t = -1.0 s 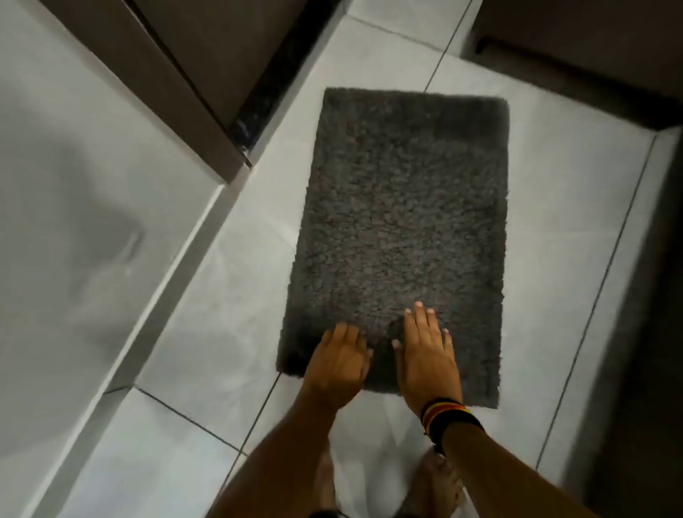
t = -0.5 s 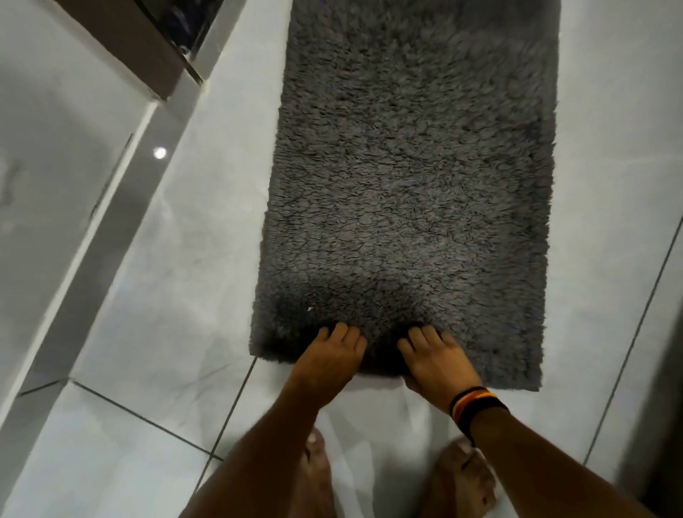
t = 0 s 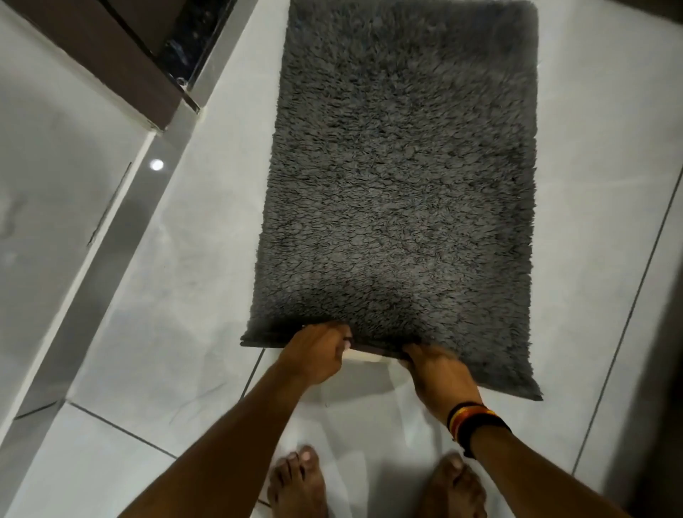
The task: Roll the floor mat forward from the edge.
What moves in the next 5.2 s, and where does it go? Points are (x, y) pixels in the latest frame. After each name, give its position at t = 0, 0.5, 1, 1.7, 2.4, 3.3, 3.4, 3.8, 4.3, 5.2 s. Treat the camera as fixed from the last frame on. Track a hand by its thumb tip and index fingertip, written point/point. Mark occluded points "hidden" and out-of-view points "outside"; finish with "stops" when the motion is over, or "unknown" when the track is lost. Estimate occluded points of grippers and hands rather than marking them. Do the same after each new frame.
dark gray shaggy floor mat with cream backing: (399, 182) (401, 170) (398, 161) (408, 138) (411, 87) (422, 24) (425, 14) outside outside outside
left hand: (347, 339)/(346, 335) (361, 324)/(372, 313) (338, 315)/(328, 305) (377, 288)/(380, 251) (385, 224)/(389, 172) (395, 91)/(390, 41) (397, 89)/(396, 36) (406, 84)/(399, 28) (411, 31)/outside outside
right hand: (408, 364)/(406, 354) (412, 332)/(413, 319) (420, 319)/(403, 306) (420, 336)/(431, 294) (420, 253)/(438, 200) (423, 149)/(450, 96) (427, 118)/(450, 67) (442, 70)/(459, 44) outside (539, 10)/(482, 33)

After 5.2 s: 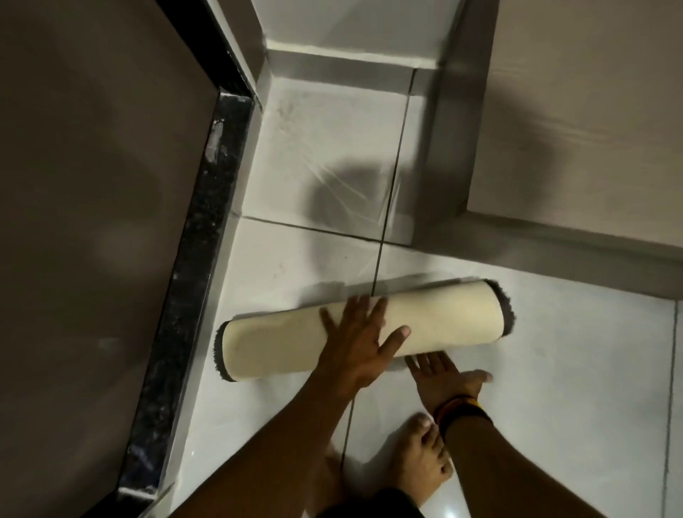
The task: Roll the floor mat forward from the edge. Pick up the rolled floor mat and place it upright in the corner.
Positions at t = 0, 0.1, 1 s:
dark gray shaggy floor mat with cream backing: (365, 330) (361, 324) outside
left hand: (405, 330)/(383, 295) (405, 319)/(387, 286) outside
right hand: (485, 370)/(434, 353) (488, 372)/(435, 349) outside

